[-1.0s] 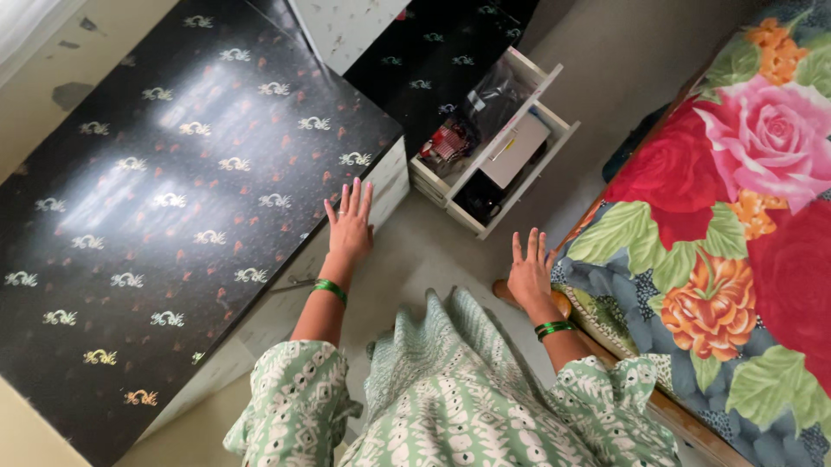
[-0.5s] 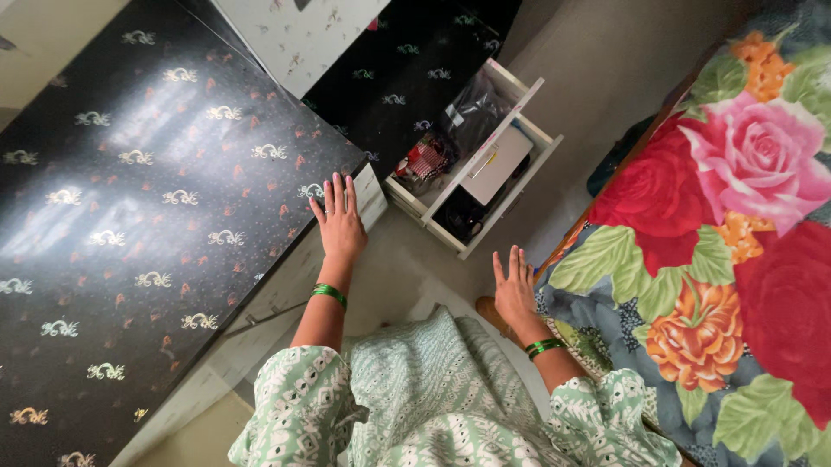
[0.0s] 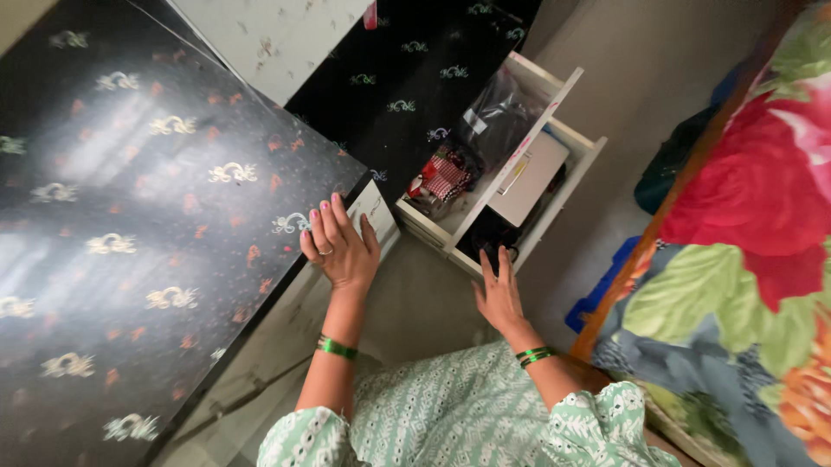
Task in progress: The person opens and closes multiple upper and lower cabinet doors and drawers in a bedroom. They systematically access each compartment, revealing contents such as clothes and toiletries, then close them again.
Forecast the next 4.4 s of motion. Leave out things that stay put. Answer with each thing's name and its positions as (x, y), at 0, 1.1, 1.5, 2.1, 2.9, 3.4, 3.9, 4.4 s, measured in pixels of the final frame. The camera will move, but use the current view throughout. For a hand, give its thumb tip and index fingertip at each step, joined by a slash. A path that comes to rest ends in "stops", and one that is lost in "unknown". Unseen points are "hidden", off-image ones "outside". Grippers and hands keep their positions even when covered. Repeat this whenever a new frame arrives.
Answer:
white drawer with toiletries and plastic bag: (491, 150) (469, 169) (455, 164) (447, 153) (448, 161) stops
white drawer with laptop and cables: (530, 195) (530, 195) (530, 195) (530, 195) (504, 193) (497, 186) (485, 183) (475, 179)
left hand: (360, 215)/(332, 197) (350, 200)/(335, 186) (348, 198)/(334, 183) (351, 199)/(334, 183) (354, 182)/(337, 167) (355, 188)/(331, 178) (414, 215)/(405, 208) (445, 258)/(447, 242)
right hand: (474, 283)/(485, 251) (416, 227)/(445, 204) (405, 229)/(427, 196) (392, 218)/(413, 183) (532, 224)/(543, 233) (513, 229)/(520, 226) (467, 251)/(483, 228) (462, 251)/(467, 231)

